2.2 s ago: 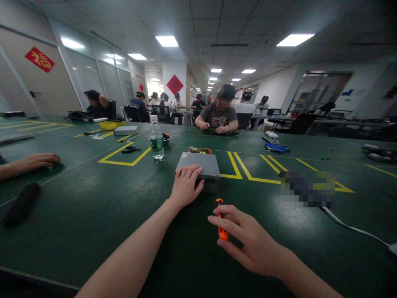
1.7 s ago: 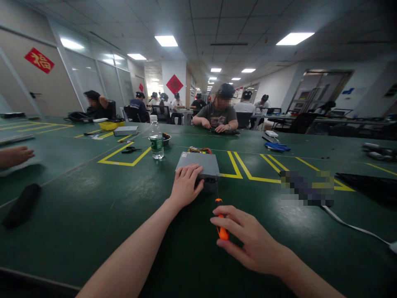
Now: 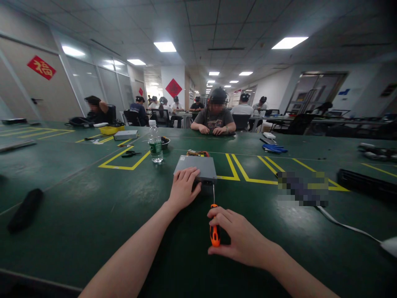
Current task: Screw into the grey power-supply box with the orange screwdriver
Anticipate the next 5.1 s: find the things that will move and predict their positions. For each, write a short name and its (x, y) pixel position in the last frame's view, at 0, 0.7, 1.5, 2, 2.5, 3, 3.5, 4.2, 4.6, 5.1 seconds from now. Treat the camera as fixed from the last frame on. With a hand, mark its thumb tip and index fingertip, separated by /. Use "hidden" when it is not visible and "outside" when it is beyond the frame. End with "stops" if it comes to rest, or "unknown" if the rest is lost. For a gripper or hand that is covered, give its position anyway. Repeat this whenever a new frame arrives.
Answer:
orange and black screwdriver: (215, 221) (215, 220) (214, 217) (210, 218) (211, 218) (213, 218) (222, 217) (219, 216) (215, 214) (213, 214)
right hand: (213, 256)/(211, 228) (213, 249)/(209, 225) (208, 250)/(203, 226) (206, 256)/(202, 228) (206, 248)/(201, 228) (208, 242)/(209, 227) (218, 222)/(216, 214) (216, 234)/(213, 221) (211, 238)/(208, 222) (207, 240)/(209, 225)

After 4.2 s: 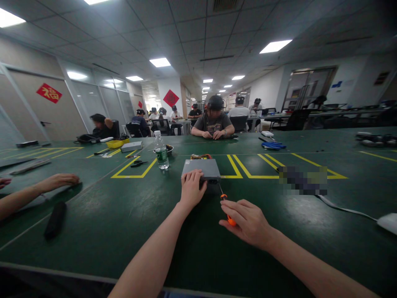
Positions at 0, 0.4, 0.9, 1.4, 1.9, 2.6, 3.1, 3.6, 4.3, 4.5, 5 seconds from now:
orange and black screwdriver: (226, 206) (222, 205) (221, 206) (219, 207) (213, 210) (212, 208) (210, 211) stops
right hand: (225, 221)/(221, 211) (221, 225)/(217, 213) (218, 227)/(219, 215) (217, 227)/(217, 214) (213, 232)/(210, 218) (212, 232)/(208, 216) (211, 235)/(206, 218) (211, 237)/(205, 223) (210, 233)/(207, 220) (211, 235)/(205, 220) (211, 234)/(204, 219)

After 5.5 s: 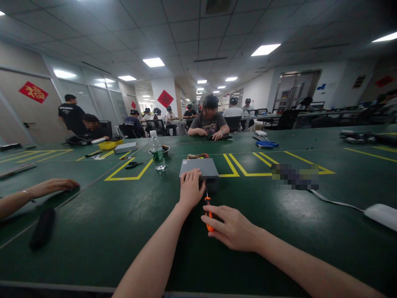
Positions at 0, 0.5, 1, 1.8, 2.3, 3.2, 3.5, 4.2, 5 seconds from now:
orange and black screwdriver: (209, 209) (209, 209) (212, 207) (212, 207) (224, 205) (220, 207) stops
right hand: (211, 232)/(203, 220) (212, 232)/(206, 219) (213, 229)/(211, 216) (215, 228)/(207, 215) (228, 221)/(221, 213) (222, 231)/(214, 216) (219, 230)/(220, 216) (219, 230)/(213, 217) (220, 230)/(215, 215)

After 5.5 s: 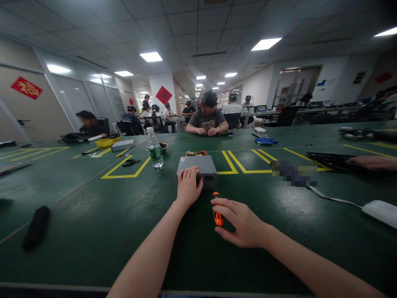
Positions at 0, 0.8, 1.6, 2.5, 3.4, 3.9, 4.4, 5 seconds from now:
orange and black screwdriver: (217, 205) (219, 206) (217, 206) (217, 204) (217, 204) (213, 207) (211, 206) (208, 209)
right hand: (217, 228)/(213, 212) (218, 227)/(216, 210) (213, 228)/(213, 215) (214, 225)/(215, 214) (214, 225)/(211, 210) (215, 228)/(209, 214) (213, 227)/(207, 212) (206, 235)/(204, 220)

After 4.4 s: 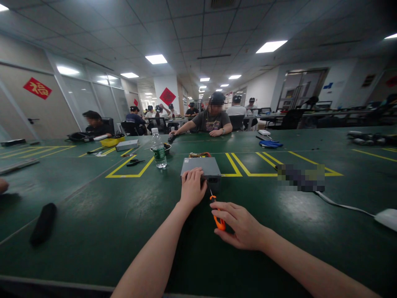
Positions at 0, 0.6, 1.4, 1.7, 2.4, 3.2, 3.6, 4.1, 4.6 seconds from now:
right hand: (218, 231)/(212, 215) (211, 238)/(208, 222) (214, 234)/(207, 217) (212, 234)/(211, 222) (214, 232)/(209, 214) (215, 229)/(214, 216) (213, 233)/(208, 218) (213, 233)/(209, 218) (214, 233)/(211, 216)

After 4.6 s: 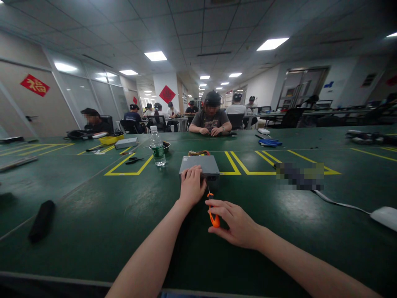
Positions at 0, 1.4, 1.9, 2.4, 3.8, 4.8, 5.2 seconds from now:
orange and black screwdriver: (212, 206) (211, 206) (211, 206) (220, 209) (221, 205) (221, 204) (224, 203)
right hand: (212, 230)/(209, 213) (211, 230)/(206, 213) (210, 231)/(208, 215) (218, 230)/(212, 215) (220, 229)/(215, 207) (222, 225)/(217, 207) (223, 224)/(222, 208)

